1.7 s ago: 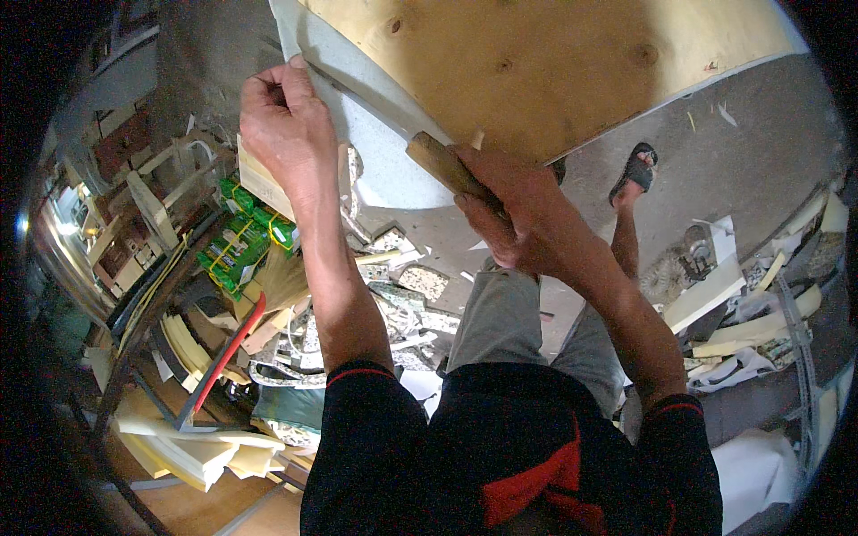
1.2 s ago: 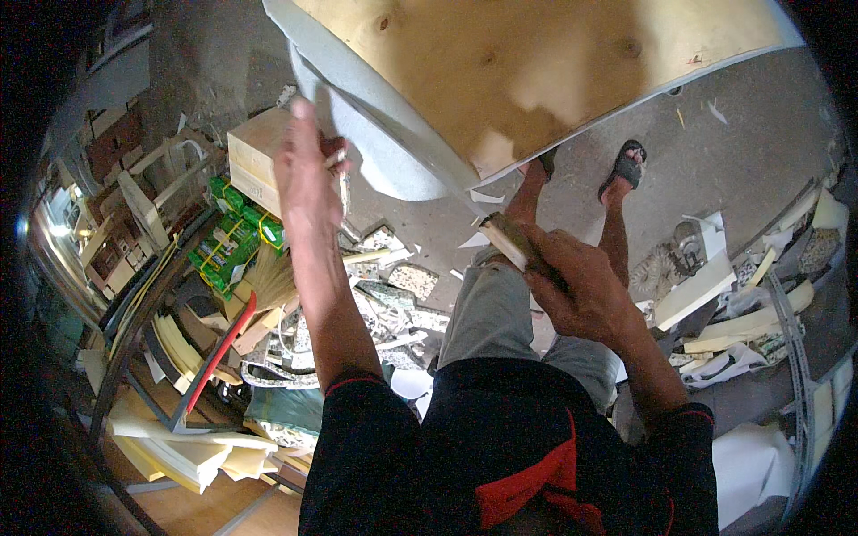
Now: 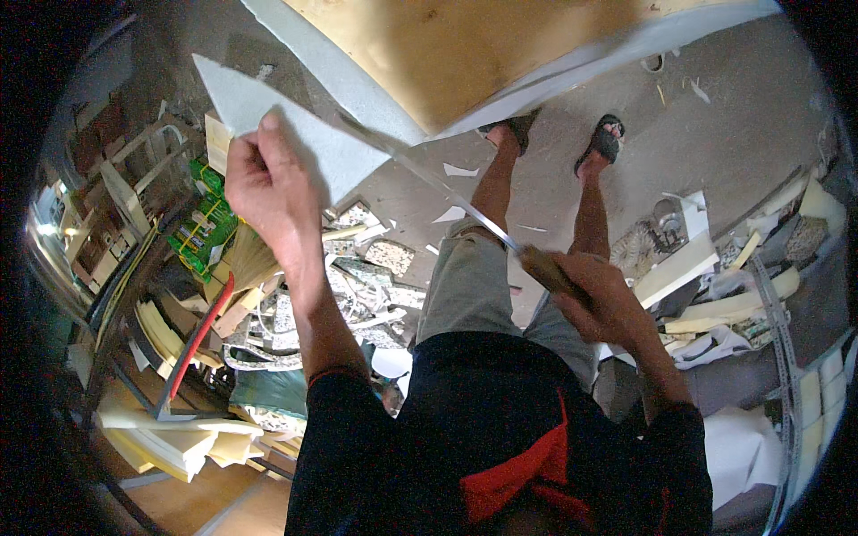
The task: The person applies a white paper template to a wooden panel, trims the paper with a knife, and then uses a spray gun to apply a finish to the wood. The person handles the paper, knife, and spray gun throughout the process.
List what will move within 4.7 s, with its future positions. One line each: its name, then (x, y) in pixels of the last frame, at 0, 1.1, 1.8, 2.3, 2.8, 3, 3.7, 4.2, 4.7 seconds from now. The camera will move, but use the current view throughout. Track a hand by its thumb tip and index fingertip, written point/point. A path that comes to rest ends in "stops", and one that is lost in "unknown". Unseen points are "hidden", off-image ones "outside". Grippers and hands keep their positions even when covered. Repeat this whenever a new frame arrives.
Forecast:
metal spray gun with cup: hidden (718, 282) (664, 232) (667, 237) (579, 314) (503, 339) (476, 283) (483, 268) (445, 259)
large white covering sheet: (342, 80) (342, 80) (342, 80) (342, 80) (376, 91) (356, 82) (346, 76) (329, 66) (329, 51)
left hand: (264, 117)/(280, 139) (428, 238)/(422, 239) (408, 294)/(404, 299) (396, 263)/(379, 252) (374, 72)/(353, 86) (382, 81)/(384, 88) (382, 105)/(393, 98) (383, 111)/(396, 109) (395, 105)/(397, 107)
right hand: (556, 299)/(545, 253) outside (640, 231)/(644, 233) (658, 250)/(664, 240) (588, 249)/(608, 226) (533, 242)/(545, 214) (501, 212)/(526, 182) (516, 216)/(536, 191) (489, 195)/(514, 174)

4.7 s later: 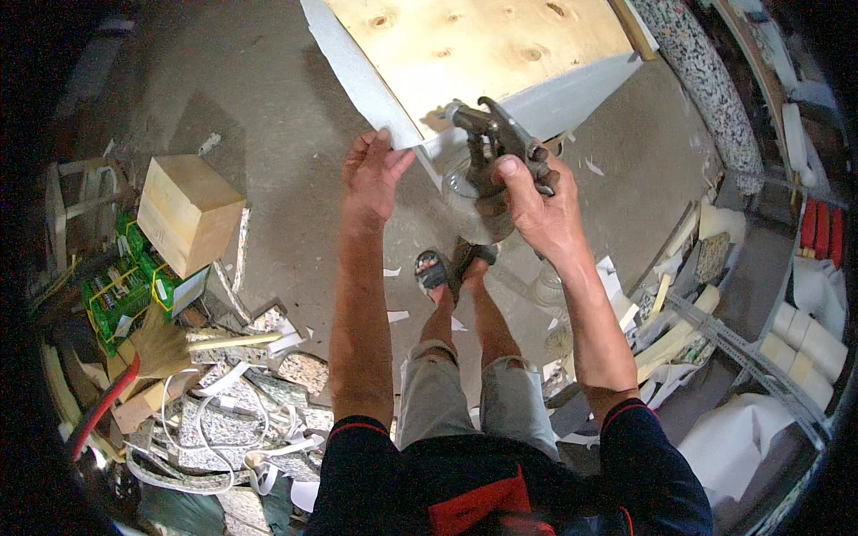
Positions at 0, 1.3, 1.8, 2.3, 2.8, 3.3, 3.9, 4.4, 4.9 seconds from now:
metal spray gun with cup: (488, 172) outside outside (491, 16) (607, 1) outside outside (574, 270) (500, 285)
large white covering sheet: (351, 70) (352, 67) (353, 66) (344, 62) (346, 64) (346, 64) (350, 53) (371, 79) (435, 33)
left hand: (381, 136)/(381, 140) (398, 149)/(396, 151) (400, 152)/(398, 155) (387, 150)/(387, 153) (355, 149)/(367, 148) (338, 117)/(349, 87) (364, 98)/(397, 79) (349, 98)/(385, 76) (350, 85)/(388, 67)
right hand: (496, 159)/(501, 163) outside/(460, 20) outside outside/(523, 26) outside outside/(620, 3) outside/(633, 10) (567, 296)/(564, 302) (487, 291)/(487, 294)

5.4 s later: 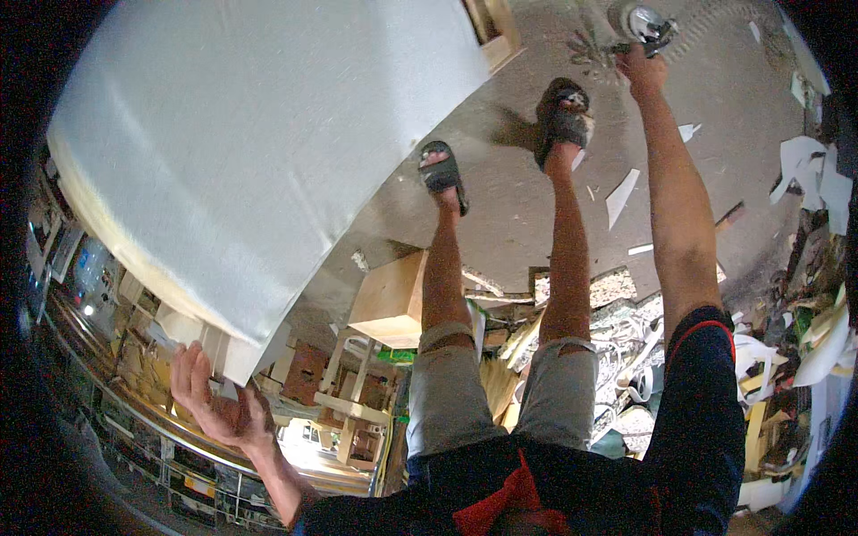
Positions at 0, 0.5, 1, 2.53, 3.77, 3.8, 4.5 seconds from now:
metal spray gun with cup: (645, 29) (619, 61) (619, 61) (619, 61) (619, 61) (619, 61) hidden
large white covering sheet: (188, 332) (209, 339) (227, 316) (206, 278) (232, 276) (233, 269) (194, 294)
left hand: (244, 375)/(197, 351) (248, 330)/(232, 337) (240, 331)/(229, 338) (226, 280)/(218, 263) (204, 287)/(199, 285) (203, 285)/(199, 284) (202, 325)/(187, 326)
right hand: (628, 39)/(631, 47) (459, 209)/(482, 169) (282, 303)/(257, 309) (316, 277)/(285, 260) (319, 298)/(240, 284) (318, 297)/(239, 284) (207, 338)/(163, 334)

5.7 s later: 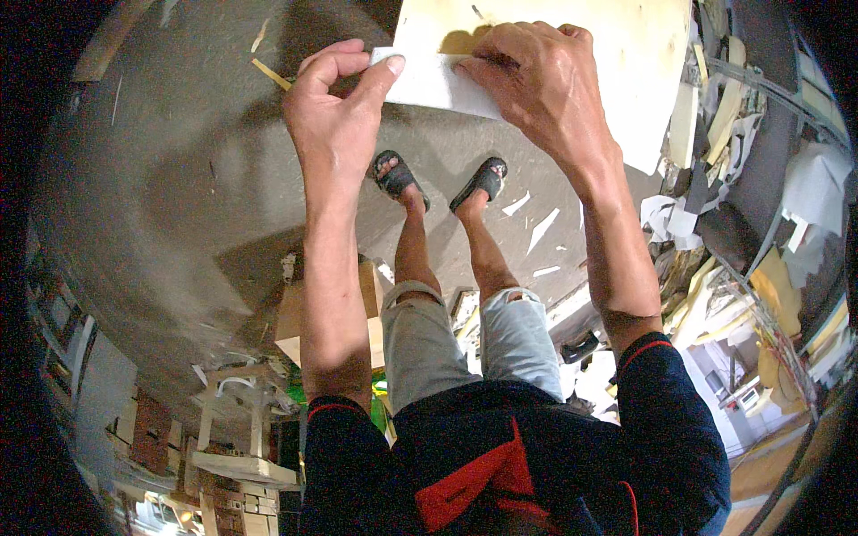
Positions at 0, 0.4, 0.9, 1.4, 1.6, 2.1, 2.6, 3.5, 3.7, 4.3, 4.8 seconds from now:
large white covering sheet: (469, 91) (518, 102) (507, 106) (513, 100) (531, 108) (533, 111) (530, 107) (550, 114) (552, 112) (573, 119) (559, 116)
left hand: (392, 65)/(372, 62) (368, 61)/(339, 57) (497, 186)/(500, 130) (495, 168)/(511, 101) (492, 167)/(509, 102) (515, 191)/(549, 133) (524, 180)/(554, 118) (550, 187)/(585, 133) (553, 187)/(586, 131) (571, 201)/(609, 155) (580, 187)/(618, 141)
right hand: (464, 65)/(486, 58) (445, 230)/(446, 194) (536, 105)/(543, 79) (544, 84)/(557, 71) (551, 125)/(582, 95) (577, 120)/(592, 100) (585, 104)/(597, 84) (612, 118)/(626, 112) (623, 127)/(638, 117) (636, 141)/(643, 136) (637, 178)/(658, 162)

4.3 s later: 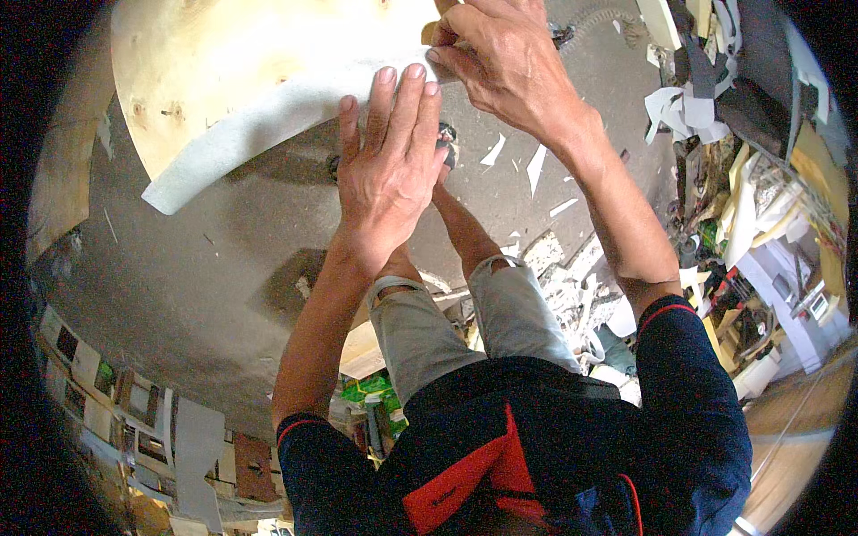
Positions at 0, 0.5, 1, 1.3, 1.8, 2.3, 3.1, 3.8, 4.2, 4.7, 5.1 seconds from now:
large white covering sheet: (342, 83) (332, 91) (325, 95) (318, 93) (317, 100) (332, 91) (277, 130) (322, 104) (334, 101) (310, 112) (310, 112)
left hand: (439, 156)/(430, 84) (443, 134)/(434, 60) (417, 130)/(425, 67) (416, 128)/(431, 68) (413, 131)/(418, 65) (328, 160)/(304, 94) (196, 196)/(157, 157) (169, 171)/(144, 189) (155, 186)/(139, 214) (159, 232)/(183, 232) (413, 166)/(392, 173)
right hand: (446, 46)/(452, 32) (501, 87)/(510, 50) (438, 132)/(439, 60) (447, 129)/(444, 52) (466, 111)/(470, 40) (394, 154)/(370, 73) (284, 219)/(209, 174) (390, 153)/(389, 79) (406, 144)/(413, 73) (488, 178)/(491, 144) (584, 183)/(585, 195)

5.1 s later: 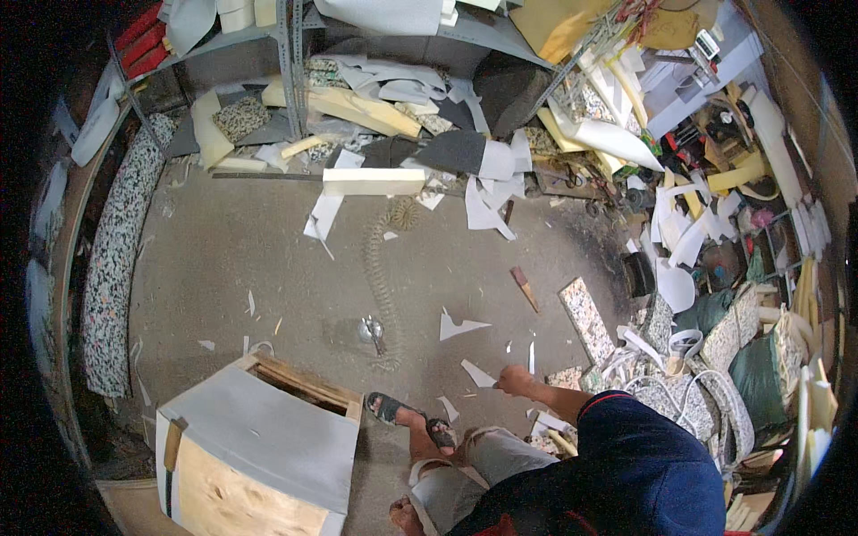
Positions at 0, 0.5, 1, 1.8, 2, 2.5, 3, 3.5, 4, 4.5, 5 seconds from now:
long knife with wooden handle: (170, 468) (170, 468) (170, 468) (168, 453) (182, 502) outside outside outside stops
large white covering sheet: (335, 520) (335, 520) (335, 520) (335, 520) (335, 520) (335, 520) (328, 521) (330, 524) (329, 530) outside hidden
left hand: (401, 498)/(400, 506) (394, 470)/(391, 475) (458, 481)/(466, 487) outside outside outside outside outside outside stops
right hand: (492, 387)/(504, 385) (528, 359)/(536, 364) (412, 284)/(413, 281) (172, 412)/(161, 399) (186, 457)/(173, 444) outside outside outside outside outside outside

